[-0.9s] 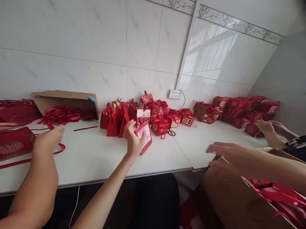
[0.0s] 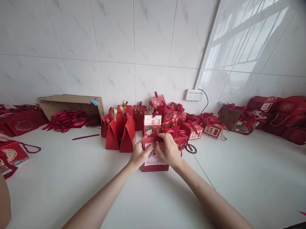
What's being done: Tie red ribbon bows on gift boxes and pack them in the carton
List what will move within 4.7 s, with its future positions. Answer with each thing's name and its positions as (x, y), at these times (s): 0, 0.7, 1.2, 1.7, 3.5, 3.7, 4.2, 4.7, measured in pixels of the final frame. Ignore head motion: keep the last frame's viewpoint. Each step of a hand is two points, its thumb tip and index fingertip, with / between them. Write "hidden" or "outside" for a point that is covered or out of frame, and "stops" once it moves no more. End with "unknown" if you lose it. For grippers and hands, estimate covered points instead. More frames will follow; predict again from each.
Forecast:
red gift box with pink wedding picture: (155, 155) (155, 165) (155, 168) (155, 168) (158, 164) (157, 168) (157, 170) (158, 170)
left hand: (154, 144)/(154, 141) (154, 145)/(152, 145) (153, 149)/(158, 142) stops
right hand: (157, 141)/(155, 136) (160, 151)/(158, 145) (161, 150)/(161, 148) (161, 149)/(161, 151) (172, 148)/(169, 147) (162, 151)/(159, 144) (161, 151)/(161, 151) (161, 150)/(163, 153)

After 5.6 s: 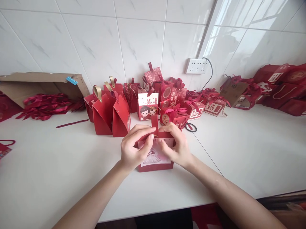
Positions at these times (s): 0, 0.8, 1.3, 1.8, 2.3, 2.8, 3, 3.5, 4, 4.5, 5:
red gift box with pink wedding picture: (155, 153) (156, 154) (156, 154) (156, 154) (155, 155) (155, 154) (155, 154) (155, 154) (155, 154) (155, 153) (169, 125)
left hand: (152, 135)/(157, 131) (153, 135)/(159, 132) (151, 136)/(160, 131) (151, 135)/(159, 130) (150, 136)/(159, 130) (150, 136)/(159, 130) (151, 136)/(158, 130) (151, 135)/(156, 131) (151, 135)/(158, 130) (151, 134)/(151, 119) (162, 146)/(154, 121)
right hand: (160, 137)/(159, 137) (160, 135)/(159, 137) (160, 136)/(159, 137) (160, 136)/(158, 137) (160, 135)/(159, 137) (160, 136)/(158, 137) (160, 135)/(159, 136) (160, 135)/(159, 137) (161, 135)/(159, 136) (161, 133)/(160, 134) (188, 112)/(188, 113)

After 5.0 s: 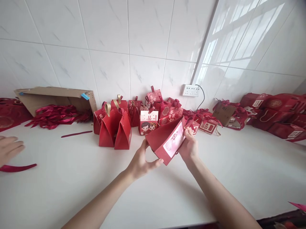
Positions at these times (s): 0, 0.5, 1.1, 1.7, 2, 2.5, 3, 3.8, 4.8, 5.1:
red gift box with pink wedding picture: (167, 140) (159, 133) (153, 141) (148, 138) (148, 138) (153, 136) (157, 134) (149, 154) (156, 168) (156, 168)
left hand: (161, 159)/(154, 136) (152, 151)/(145, 131) (157, 163)/(151, 135) (152, 152)/(143, 127) (148, 150)/(141, 127) (151, 155)/(143, 130) (144, 148)/(132, 125) (145, 140)/(145, 140) (153, 151)/(159, 143) (153, 150)/(158, 143)
right hand: (184, 129)/(183, 130) (173, 133)/(170, 133) (160, 141)/(159, 145) (160, 140)/(153, 139) (161, 139)/(155, 140) (163, 139)/(161, 136) (169, 135)/(168, 130) (158, 146)/(159, 137) (160, 152)/(162, 152) (160, 151)/(162, 152)

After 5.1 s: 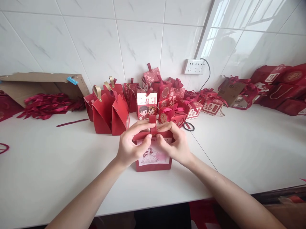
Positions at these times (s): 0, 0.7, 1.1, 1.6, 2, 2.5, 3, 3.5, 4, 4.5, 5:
red gift box with pink wedding picture: (153, 153) (153, 152) (165, 122) (166, 128) (157, 122) (163, 121) (148, 139) (151, 148) (152, 149) stops
left hand: (150, 134)/(155, 127) (149, 135)/(155, 124) (150, 131)/(141, 111) (158, 144)/(144, 120) (152, 137)/(138, 115) (139, 135)/(140, 118) (141, 125)/(139, 120) (148, 131)/(154, 126) stops
right hand: (158, 135)/(160, 136) (157, 135)/(159, 136) (188, 109)/(190, 112) (185, 111)/(179, 105) (177, 115)/(183, 103) (182, 118)/(188, 103) (156, 132)/(157, 122) (158, 130)/(158, 130) (157, 131)/(158, 130) stops

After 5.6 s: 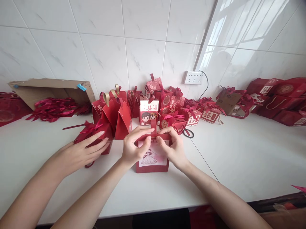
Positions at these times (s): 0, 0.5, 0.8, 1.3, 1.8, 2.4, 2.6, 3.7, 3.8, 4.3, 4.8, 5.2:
red gift box with pink wedding picture: (153, 154) (155, 147) (167, 128) (160, 121) (161, 123) (159, 119) (157, 118) (156, 121) (156, 121) (156, 122) stops
left hand: (151, 138)/(153, 131) (147, 132)/(147, 119) (156, 137)/(154, 125) (145, 133)/(140, 123) (153, 145)/(136, 123) (157, 139)/(152, 131) (154, 137)/(150, 130) (151, 132)/(148, 129) (158, 139)/(155, 135) (158, 141)/(153, 129) stops
right hand: (158, 136)/(160, 136) (165, 127)/(166, 127) (185, 115)/(185, 115) (170, 126)/(174, 113) (167, 130)/(163, 126) (172, 123)/(171, 114) (168, 125)/(170, 114) (168, 125)/(170, 112) (169, 126)/(170, 113) (169, 126)/(169, 114) stops

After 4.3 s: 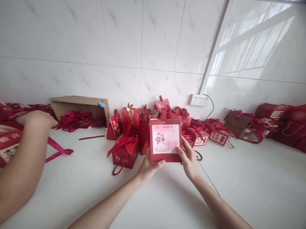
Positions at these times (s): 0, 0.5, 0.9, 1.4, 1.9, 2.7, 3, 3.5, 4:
red gift box with pink wedding picture: (165, 140) (168, 141) (166, 141) (165, 145) (165, 145) (161, 158) (163, 166) (160, 171) (159, 169)
left hand: (167, 159)/(162, 147) (168, 162)/(163, 147) (167, 162)/(164, 148) (168, 166)/(166, 147) (168, 165)/(169, 148) (152, 145)/(152, 143) (154, 151)/(154, 154) (158, 153)/(157, 153) (159, 151)/(156, 151)
right hand: (178, 146)/(178, 133) (178, 146)/(177, 135) (178, 147)/(178, 136) (179, 151)/(179, 137) (179, 151)/(179, 137) (170, 150)/(170, 145) (172, 151)/(171, 148) (167, 156)/(168, 156) (167, 155)/(167, 152)

